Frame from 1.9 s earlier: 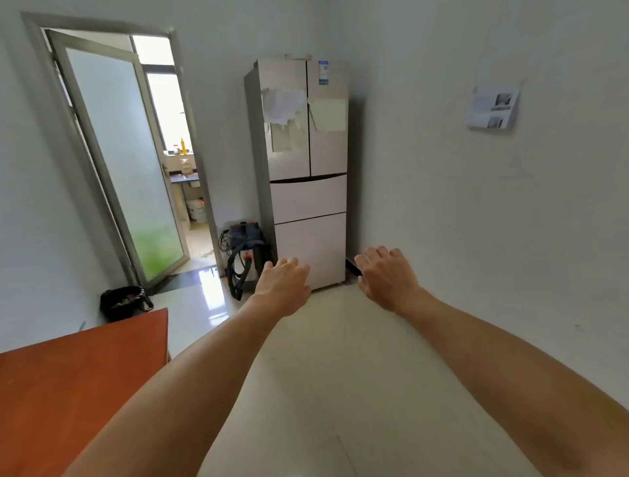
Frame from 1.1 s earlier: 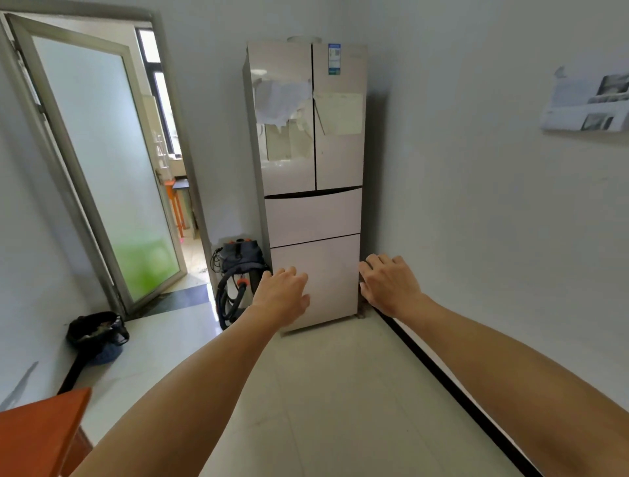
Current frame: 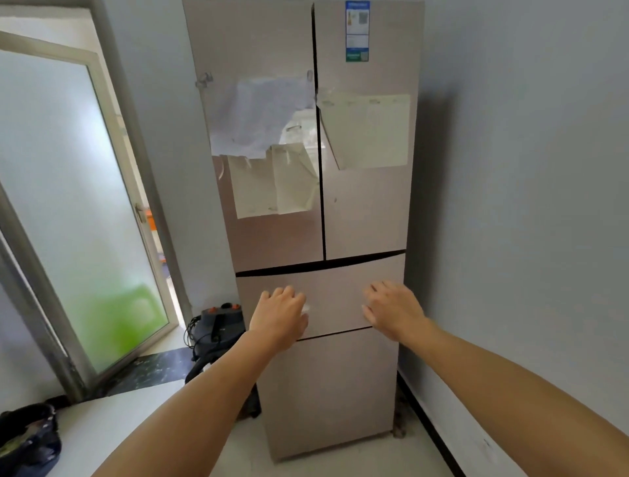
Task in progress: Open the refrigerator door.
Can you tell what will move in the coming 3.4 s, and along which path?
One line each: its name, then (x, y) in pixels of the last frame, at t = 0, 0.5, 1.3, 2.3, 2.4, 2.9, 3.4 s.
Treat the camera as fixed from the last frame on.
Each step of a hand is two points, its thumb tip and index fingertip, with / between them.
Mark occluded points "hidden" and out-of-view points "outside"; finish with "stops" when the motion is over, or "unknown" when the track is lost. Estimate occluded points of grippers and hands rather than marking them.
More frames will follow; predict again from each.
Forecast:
upper right refrigerator door: (367, 133) (367, 133) (370, 169) (422, 132) (427, 130) (440, 118) (449, 121)
left hand: (307, 310)/(303, 299) (304, 248)/(304, 242) (302, 240)/(310, 225) (368, 188)/(361, 176) (376, 181)/(367, 162) (428, 169)/(428, 162) (457, 166)/(458, 160)
right hand: (363, 303)/(369, 296) (345, 255)/(351, 251) (356, 240)/(351, 255) (434, 243)/(440, 253) (428, 238)/(444, 225) (444, 235)/(461, 208) (462, 225)/(481, 201)

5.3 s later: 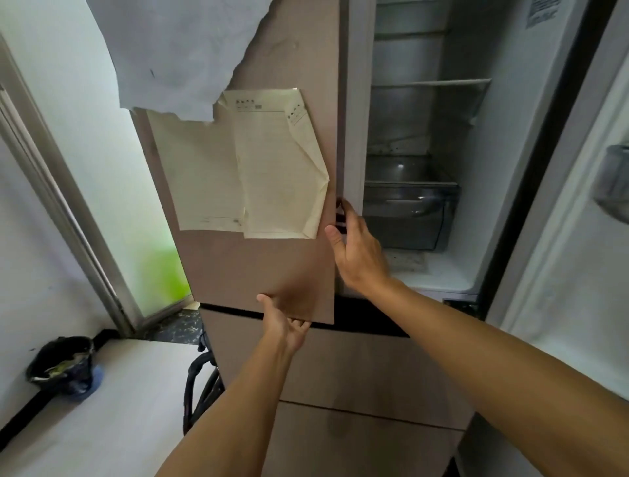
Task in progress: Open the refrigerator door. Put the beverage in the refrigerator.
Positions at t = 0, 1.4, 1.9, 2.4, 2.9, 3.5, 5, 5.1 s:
upper left refrigerator door: (246, 128) (19, 93) (30, 119) (41, 129) (42, 110) stops
left hand: (262, 291)/(289, 296) outside outside outside outside unknown
right hand: (328, 223)/(343, 197) (137, 313)/(165, 325) (87, 340)/(120, 324) (82, 339)/(95, 316) outside unknown

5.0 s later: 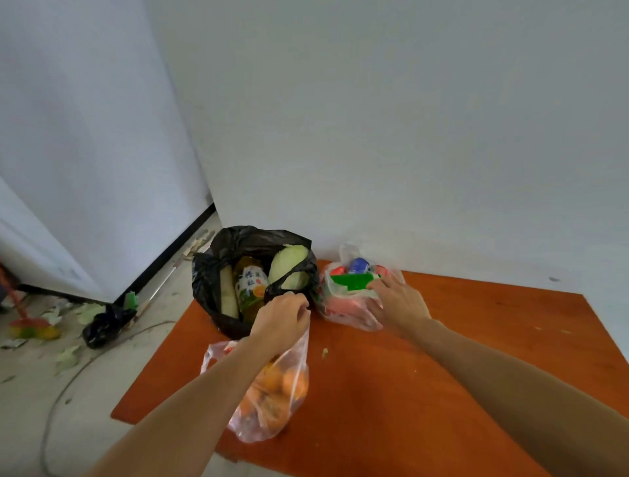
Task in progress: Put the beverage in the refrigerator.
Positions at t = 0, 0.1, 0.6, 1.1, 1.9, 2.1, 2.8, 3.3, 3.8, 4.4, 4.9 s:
green and white carton: (352, 282) (352, 282) (365, 284) (361, 283) (403, 241) (487, 294) hidden hidden hidden hidden hidden
red cola can: hidden hidden hidden (377, 311) (466, 311) (588, 414) hidden hidden hidden hidden hidden
left hand: (308, 307)/(309, 307) (322, 283)/(322, 282) (356, 288)/(356, 268) (357, 290)/(356, 269) (413, 250)/(411, 216) (501, 315)/(507, 265) unknown
right hand: (366, 294)/(367, 286) (375, 275)/(376, 268) (381, 294)/(379, 285) (387, 315)/(377, 289) (453, 326)/(479, 288) (566, 434)/(622, 390) unknown

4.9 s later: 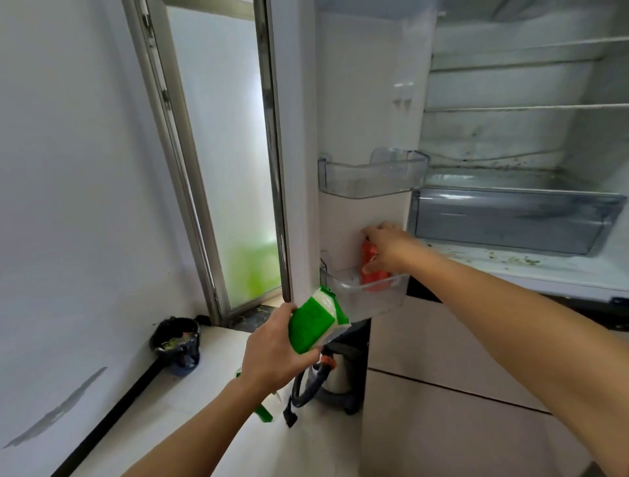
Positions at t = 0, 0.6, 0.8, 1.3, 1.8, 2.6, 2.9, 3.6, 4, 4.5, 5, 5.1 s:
green and white carton: (300, 342) (451, 323) (483, 267) (452, 185) (429, 170) (423, 167) (423, 167) (423, 167) hidden hidden hidden hidden
left hand: (324, 348)/(303, 308) (500, 322)/(466, 291) (530, 249)/(496, 238) (490, 176)/(463, 168) (451, 162)/(437, 154) (459, 156)/(446, 153) (456, 190)/(443, 186) (286, 380)/(267, 373) outside unknown
right hand: (365, 271)/(366, 233) (534, 235)/(541, 216) (571, 215)/(575, 197) (533, 184)/(533, 173) (482, 177)/(484, 172) (490, 171)/(494, 171) (476, 182)/(476, 177) (345, 311)/(338, 304) outside unknown

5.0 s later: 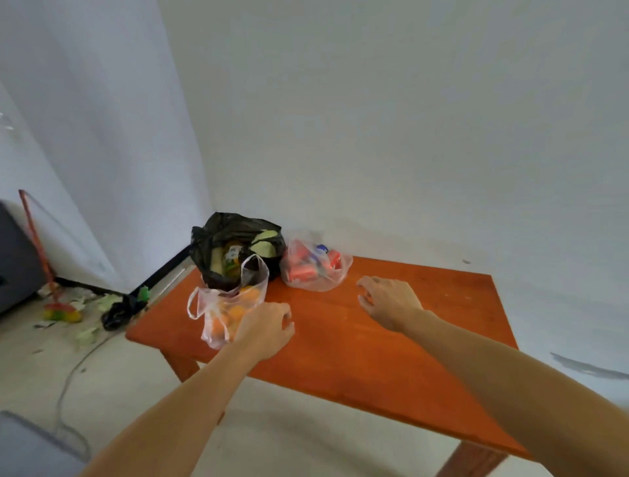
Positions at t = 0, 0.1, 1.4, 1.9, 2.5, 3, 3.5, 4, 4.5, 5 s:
red cola can: (303, 272) (303, 272) (308, 264) (305, 256) (326, 218) (494, 326) hidden hidden hidden hidden
red cola can: (333, 261) (333, 261) (326, 265) (332, 257) (372, 240) (596, 458) hidden hidden hidden hidden
left hand: (294, 320)/(291, 321) (288, 292)/(286, 292) (309, 276)/(310, 261) (310, 269)/(308, 251) (326, 239)/(335, 212) (469, 350)/(513, 320) unknown
right hand: (357, 291)/(355, 279) (348, 274)/(347, 265) (332, 264)/(324, 252) (326, 262)/(332, 247) (357, 250)/(377, 232) (546, 471)/(607, 436) unknown

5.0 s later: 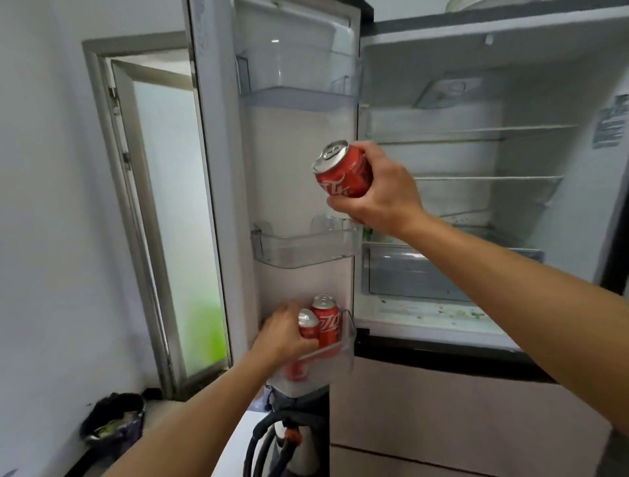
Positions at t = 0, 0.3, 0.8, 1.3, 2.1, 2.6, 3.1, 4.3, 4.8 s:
red cola can: (301, 344) (298, 350) (291, 346) (288, 354) hidden hidden hidden hidden hidden
red cola can: (345, 174) (295, 190) (274, 215) (264, 220) hidden hidden hidden hidden hidden
left hand: (322, 345)/(304, 312) (316, 335)/(301, 312) (293, 349)/(289, 332) (259, 374)/(252, 369) unknown
right hand: (327, 200)/(346, 153) (271, 194)/(290, 167) (261, 226)/(271, 209) (268, 227)/(275, 222) unknown

